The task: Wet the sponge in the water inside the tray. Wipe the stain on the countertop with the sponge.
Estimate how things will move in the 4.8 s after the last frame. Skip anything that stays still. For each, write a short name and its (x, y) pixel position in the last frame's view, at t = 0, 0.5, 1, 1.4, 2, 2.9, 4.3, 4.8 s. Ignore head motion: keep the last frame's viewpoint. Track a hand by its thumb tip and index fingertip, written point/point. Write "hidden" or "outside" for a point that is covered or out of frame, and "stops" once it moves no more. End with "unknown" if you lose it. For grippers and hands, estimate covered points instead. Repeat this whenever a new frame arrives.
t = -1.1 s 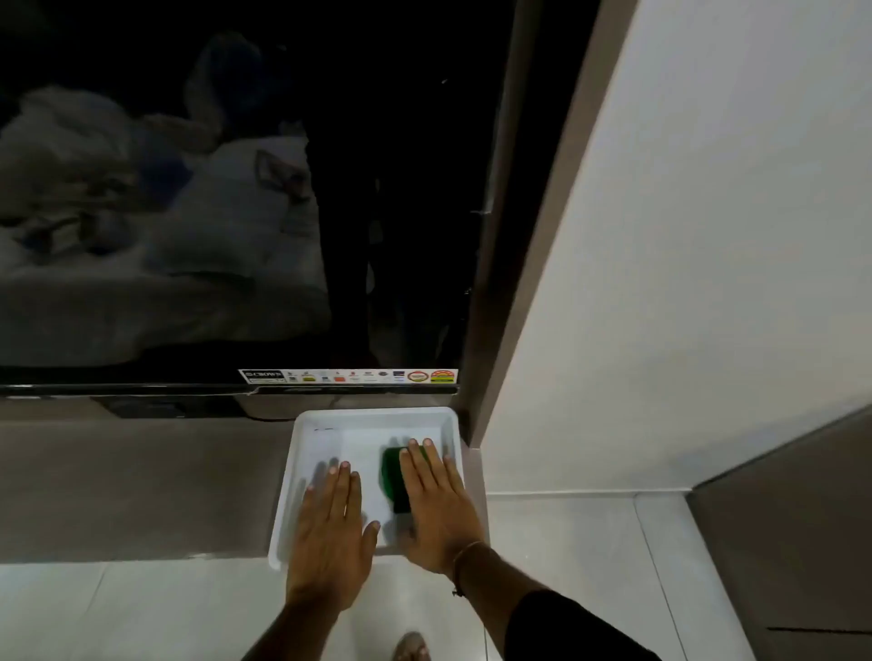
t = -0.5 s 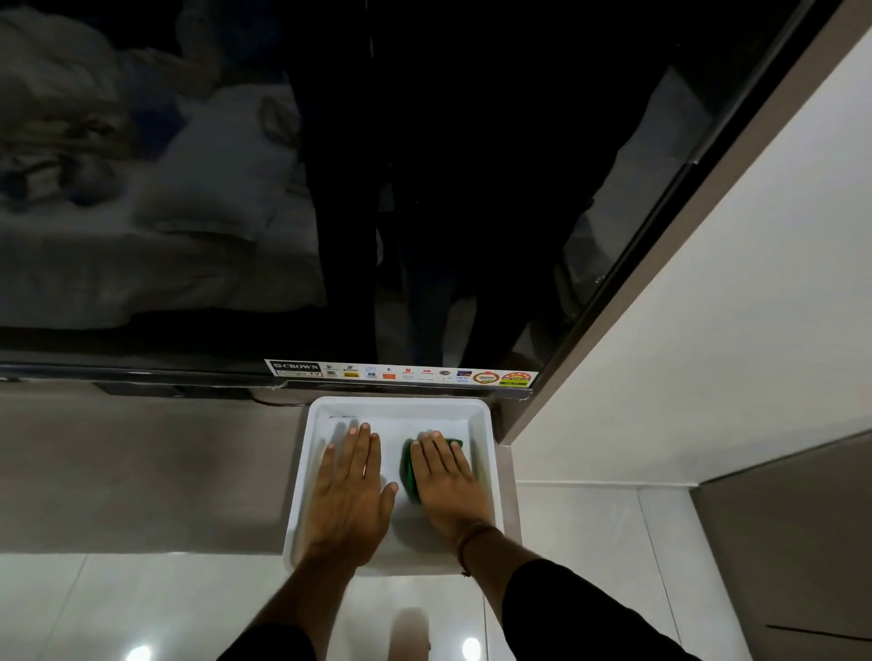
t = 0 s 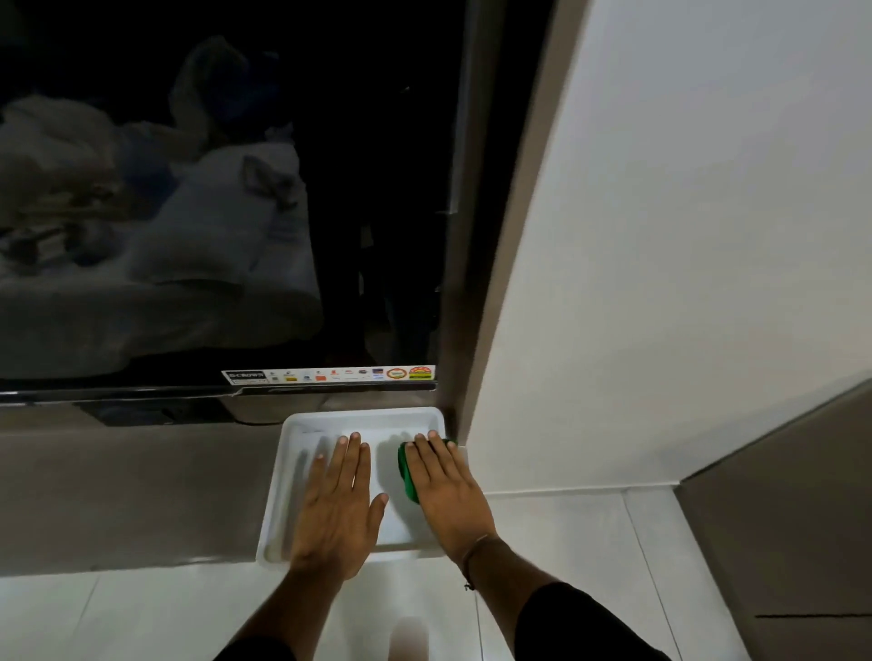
green sponge: (422, 469) (795, 559) outside outside outside outside outside outside
left hand: (392, 486)/(364, 449) (761, 570)/(697, 498) outside outside outside outside outside outside
right hand: (431, 496)/(425, 441) (793, 576)/(811, 519) outside outside outside outside outside outside

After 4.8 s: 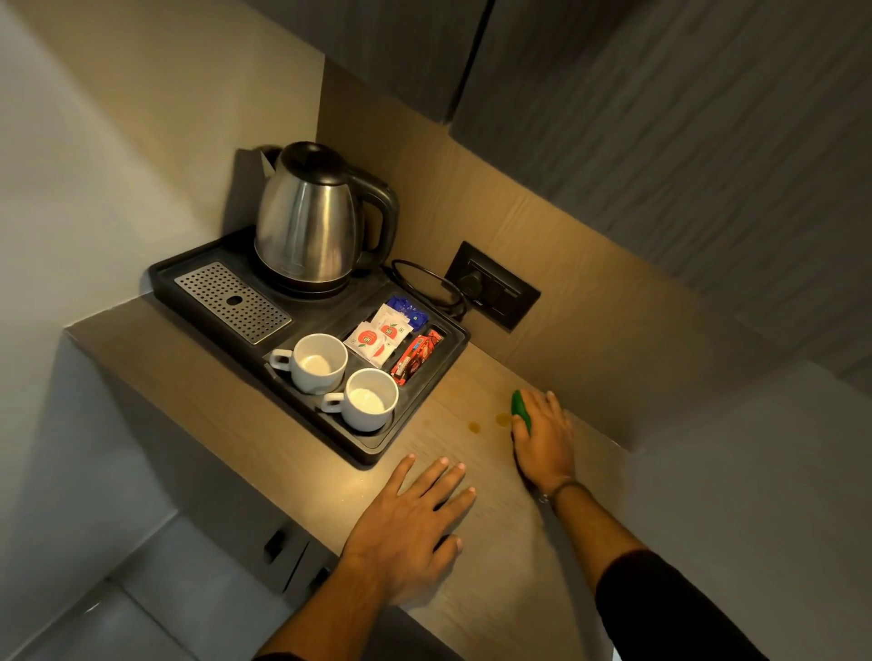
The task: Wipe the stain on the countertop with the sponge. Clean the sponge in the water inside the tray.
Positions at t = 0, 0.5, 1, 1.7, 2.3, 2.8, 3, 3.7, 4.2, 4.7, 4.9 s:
green sponge: (530, 413) (484, 410) (477, 422) (446, 421) (532, 432) (532, 508) (541, 565) outside hidden hidden hidden
left hand: (466, 533)/(475, 481) (466, 533)/(475, 482) (465, 533)/(473, 483) (464, 531)/(473, 482) (466, 533)/(474, 482) (461, 534)/(473, 482) (461, 536)/(472, 483) outside unknown
right hand: (513, 422)/(516, 392) (476, 421)/(476, 387) (475, 446)/(467, 410) (454, 438)/(428, 410) (529, 443)/(525, 409) (516, 543)/(517, 491) (527, 584)/(537, 522) outside unknown

